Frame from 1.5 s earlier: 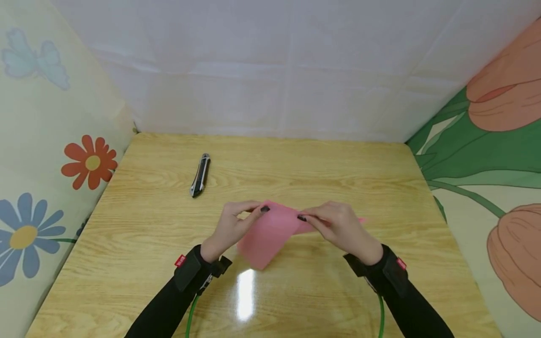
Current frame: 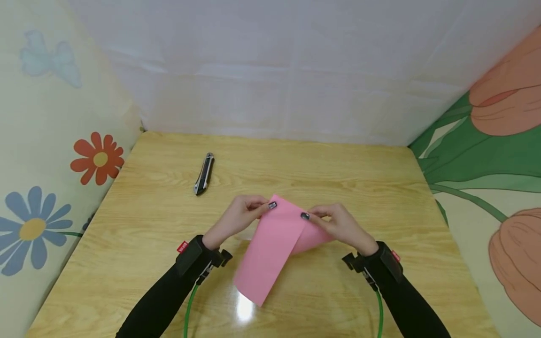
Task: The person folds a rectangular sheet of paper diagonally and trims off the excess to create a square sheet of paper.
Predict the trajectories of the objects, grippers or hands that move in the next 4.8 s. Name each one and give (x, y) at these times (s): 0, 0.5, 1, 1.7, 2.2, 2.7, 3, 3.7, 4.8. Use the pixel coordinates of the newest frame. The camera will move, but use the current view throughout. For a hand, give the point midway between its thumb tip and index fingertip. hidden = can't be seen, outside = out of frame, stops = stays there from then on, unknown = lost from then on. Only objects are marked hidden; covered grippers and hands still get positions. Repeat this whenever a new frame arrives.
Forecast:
pink sheet of paper: (278, 241) (277, 245) (279, 252) (276, 247) (282, 252) (275, 241) (276, 240) (279, 236) (291, 230)
left hand: (264, 208) (265, 214) (265, 208) (267, 213) (283, 220) (272, 218) (270, 219) (262, 225) (259, 214)
right hand: (298, 219) (298, 219) (296, 224) (294, 221) (285, 214) (296, 226) (299, 224) (307, 223) (303, 213)

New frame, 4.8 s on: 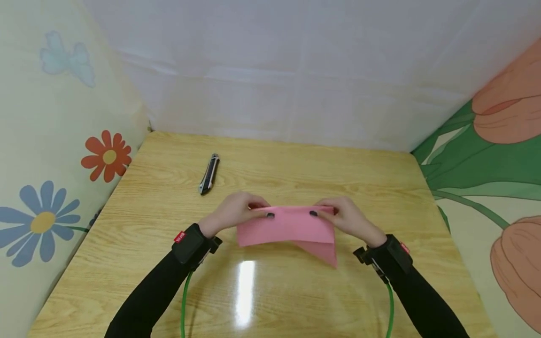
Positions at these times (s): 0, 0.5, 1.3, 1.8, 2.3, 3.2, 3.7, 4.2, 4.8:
left hand: (262, 214) (250, 210) (246, 203) (245, 202) (245, 209) (246, 209) (249, 210) (251, 208) (258, 206)
right hand: (306, 213) (316, 214) (316, 214) (318, 214) (317, 217) (317, 218) (314, 218) (308, 214) (307, 213)

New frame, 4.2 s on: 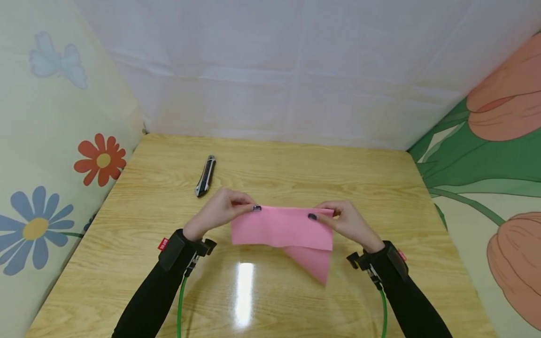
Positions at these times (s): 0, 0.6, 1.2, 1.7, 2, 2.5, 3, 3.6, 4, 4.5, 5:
left hand: (248, 210) (255, 208) (261, 211) (267, 212) (267, 212) (270, 212) (269, 214) (265, 214) (264, 214) (260, 211) (256, 214)

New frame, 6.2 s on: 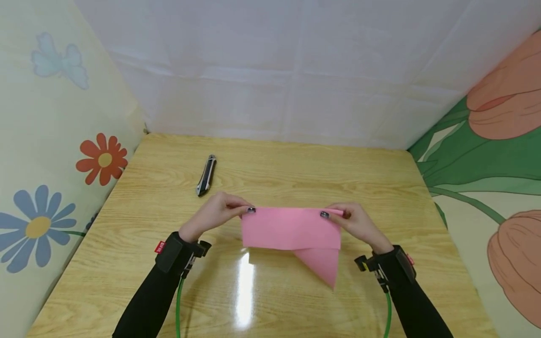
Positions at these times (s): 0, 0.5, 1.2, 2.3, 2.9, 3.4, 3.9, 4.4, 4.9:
pink sheet of paper: (300, 237) (294, 235) (292, 234) (272, 238) (274, 232) stops
left hand: (243, 211) (237, 208) (232, 204) (254, 216) (267, 239) (268, 238) (248, 208) (194, 183) (196, 189)
right hand: (317, 216) (320, 213) (321, 217) (296, 246) (298, 241) (279, 243) (280, 236) (280, 233) (286, 231)

